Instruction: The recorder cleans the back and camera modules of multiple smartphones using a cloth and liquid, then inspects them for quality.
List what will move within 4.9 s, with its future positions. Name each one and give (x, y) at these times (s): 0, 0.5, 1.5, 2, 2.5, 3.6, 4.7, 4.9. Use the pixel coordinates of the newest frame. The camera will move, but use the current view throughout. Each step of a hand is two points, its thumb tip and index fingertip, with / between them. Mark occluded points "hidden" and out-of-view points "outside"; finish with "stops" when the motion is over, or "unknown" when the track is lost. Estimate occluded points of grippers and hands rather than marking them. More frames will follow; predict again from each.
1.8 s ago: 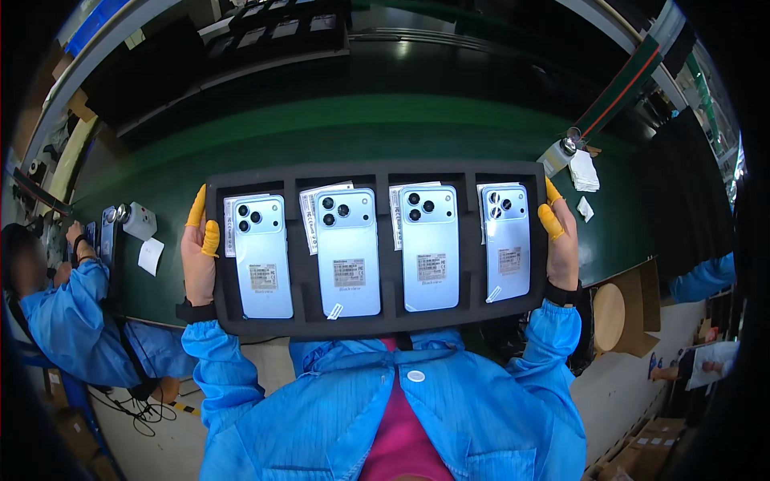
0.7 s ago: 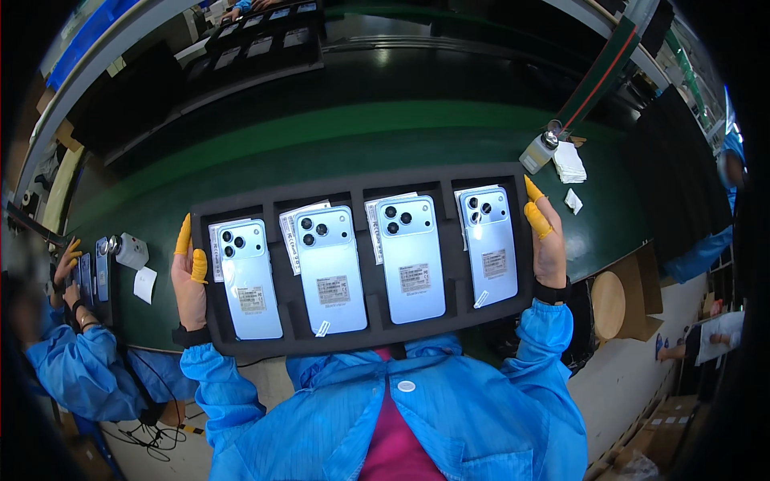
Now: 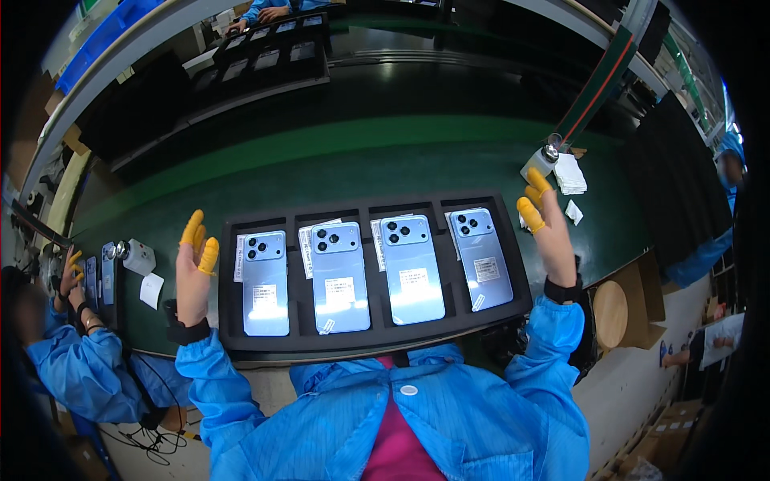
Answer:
light blue smartphone: (265, 283) (270, 285) (262, 241) stops
light blue smartphone: (339, 277) (339, 277) (337, 273) (334, 233) stops
light blue smartphone: (413, 269) (413, 269) (412, 264) (398, 221) stops
light blue smartphone: (481, 260) (483, 261) (464, 214) stops
clear plastic protective films: hidden hidden hidden hidden hidden (396, 213) (321, 205) (329, 226)
left hand: (212, 240)/(201, 216) (287, 241)/(273, 227) (355, 218)/(341, 204) (338, 179)/(328, 158) (448, 296)/(450, 268) (447, 366)/(477, 325) (403, 353)/(411, 302) (374, 382)/(383, 341)
right hand: (517, 205)/(521, 180) (457, 226)/(464, 210) (385, 247)/(396, 208) (474, 227)/(475, 208) (473, 275)/(473, 261) (392, 251)/(391, 234) (322, 261)/(321, 240) (330, 285)/(324, 264)

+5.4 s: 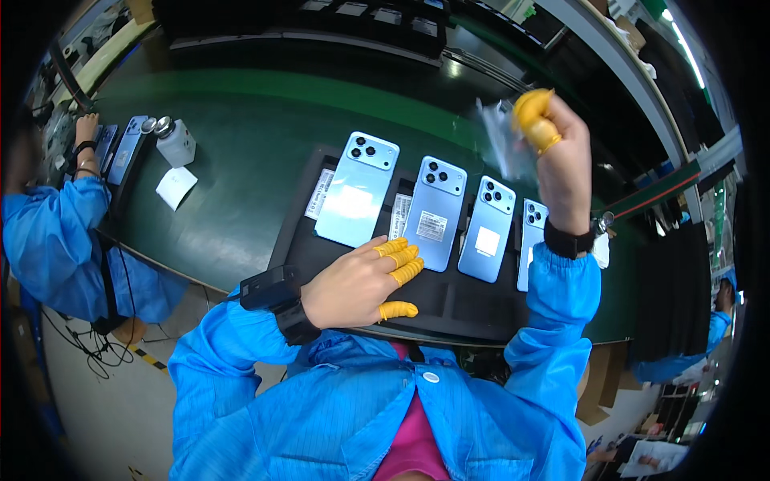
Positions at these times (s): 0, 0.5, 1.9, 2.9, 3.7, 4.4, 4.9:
clear plastic protective films: (503, 137) (336, 183) (339, 170) hidden hidden hidden hidden
left hand: (410, 311)/(418, 261) (377, 357)/(386, 324) (313, 250)/(305, 210) (320, 257)/(315, 215) (351, 236)/(364, 177) (429, 286)/(453, 245) (437, 285)/(461, 241)
right hand: (495, 141)/(494, 127) (319, 235)/(326, 209) (329, 201)/(331, 202) (599, 382)/(605, 383) (603, 339)/(605, 345) (451, 178)/(447, 157) (456, 187)/(451, 179)

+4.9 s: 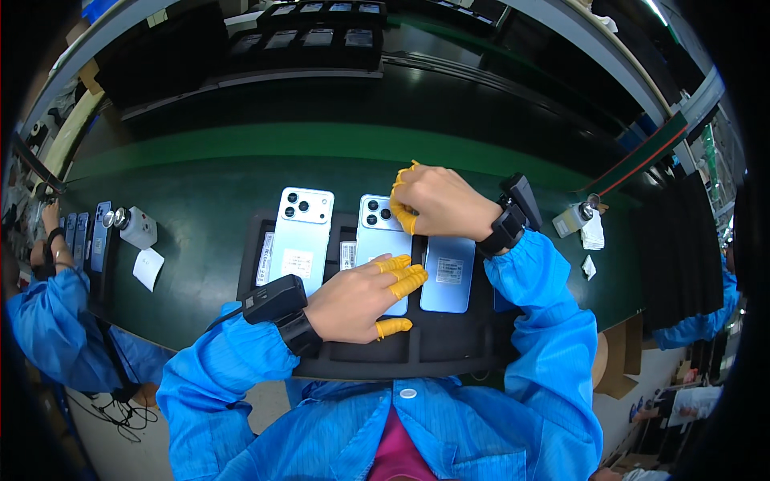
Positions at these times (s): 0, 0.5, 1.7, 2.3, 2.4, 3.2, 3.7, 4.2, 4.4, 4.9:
crumpled white cloth: (553, 266) (553, 266) (553, 266) (553, 266) (553, 266) (553, 266) (571, 270) (603, 222) (583, 211) (499, 212)
left hand: (405, 323)/(424, 272) (402, 320)/(418, 268) (398, 339)/(413, 299) (401, 339)/(414, 300) (402, 338)/(416, 301) (372, 333)/(397, 292) (364, 320)/(390, 281) (412, 308)/(433, 262) (458, 304)/(477, 268) (478, 335)/(493, 304)
right hand: (411, 213)/(405, 205) (568, 209)/(574, 192) (522, 378)/(525, 379) (524, 375)/(528, 377) (526, 377)/(529, 378) (582, 297)/(590, 273) (583, 281)/(568, 266) (600, 235)/(601, 220) (581, 224)/(579, 216) (514, 232)/(511, 223)

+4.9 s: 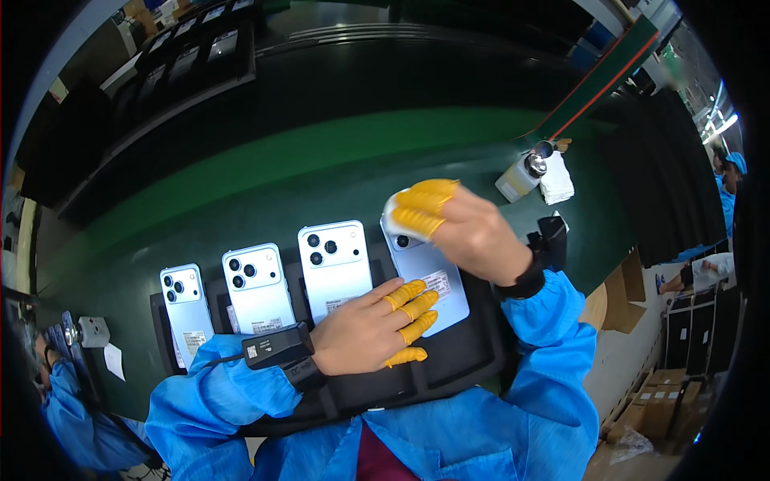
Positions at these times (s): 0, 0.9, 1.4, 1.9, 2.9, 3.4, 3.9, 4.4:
crumpled white cloth: (399, 214) (391, 230) (393, 224) (434, 237) (317, 263) (368, 281) (242, 262) (247, 282)
left hand: (418, 357)/(432, 315) (423, 353)/(435, 319) (426, 351)/(436, 317) (425, 348)/(436, 317) (345, 366)/(373, 335) (355, 360)/(377, 331) (316, 379)/(323, 342) (316, 378)/(318, 341)
right hand: (436, 225)/(427, 216) (435, 249)/(431, 244) (426, 246)/(423, 243) (457, 256)/(451, 247) (368, 286)/(353, 279) (405, 293)/(398, 286) (276, 278)/(264, 273) (302, 302)/(290, 296)

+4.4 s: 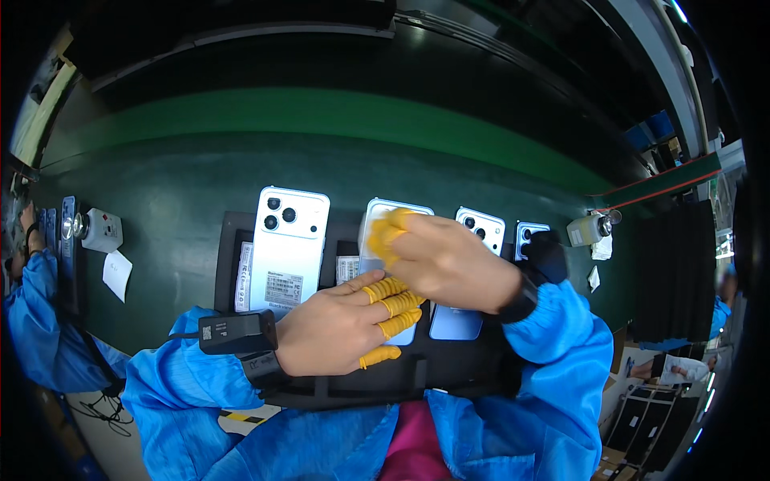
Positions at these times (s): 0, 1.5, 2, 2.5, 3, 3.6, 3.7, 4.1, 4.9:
crumpled white cloth: (377, 234) (301, 220) (334, 207) (614, 337) hidden hidden hidden hidden hidden
folded white cloth: hidden hidden hidden hidden hidden (669, 43) (686, 110) (611, 247) (601, 221)
left hand: (393, 351)/(402, 313) (311, 331)/(330, 292) (312, 327)/(329, 291) (291, 311)/(313, 281) (282, 306)/(303, 277) (293, 309)/(310, 281) (290, 309)/(307, 282) (297, 287)/(298, 248) (483, 353)/(503, 320)
right hand: (410, 271)/(404, 262) (331, 246)/(321, 236) (356, 235)/(346, 228) (611, 356)/(620, 336) (675, 227)/(683, 209) (688, 68)/(682, 52) (695, 127)/(689, 107) (626, 259)/(616, 239) (598, 239)/(598, 232)

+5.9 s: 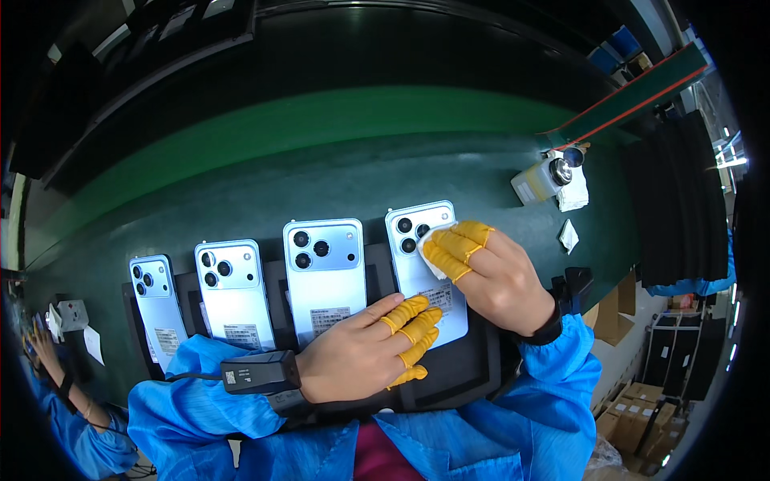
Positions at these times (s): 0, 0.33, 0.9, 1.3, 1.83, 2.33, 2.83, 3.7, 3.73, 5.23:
folded white cloth: (436, 249) (399, 243) (437, 225) (411, 246) (430, 257) (311, 232) (314, 253) (274, 282) (276, 284) (184, 276)
left hand: (414, 371)/(424, 336) (408, 370)/(422, 338) (415, 367)/(425, 336) (415, 364)/(427, 334) (421, 363)/(432, 329) (337, 365)/(348, 330) (353, 372)/(357, 334) (257, 379)/(278, 339) (258, 380)/(279, 341) (213, 377)/(212, 328)
right hand: (458, 279)/(438, 256) (433, 288)/(411, 264) (456, 240)/(447, 219) (433, 274)/(424, 257) (451, 285)/(438, 259) (349, 266)/(320, 249) (353, 295)/(339, 282) (304, 306)/(282, 294) (314, 311)/(290, 299) (210, 305)/(199, 299)

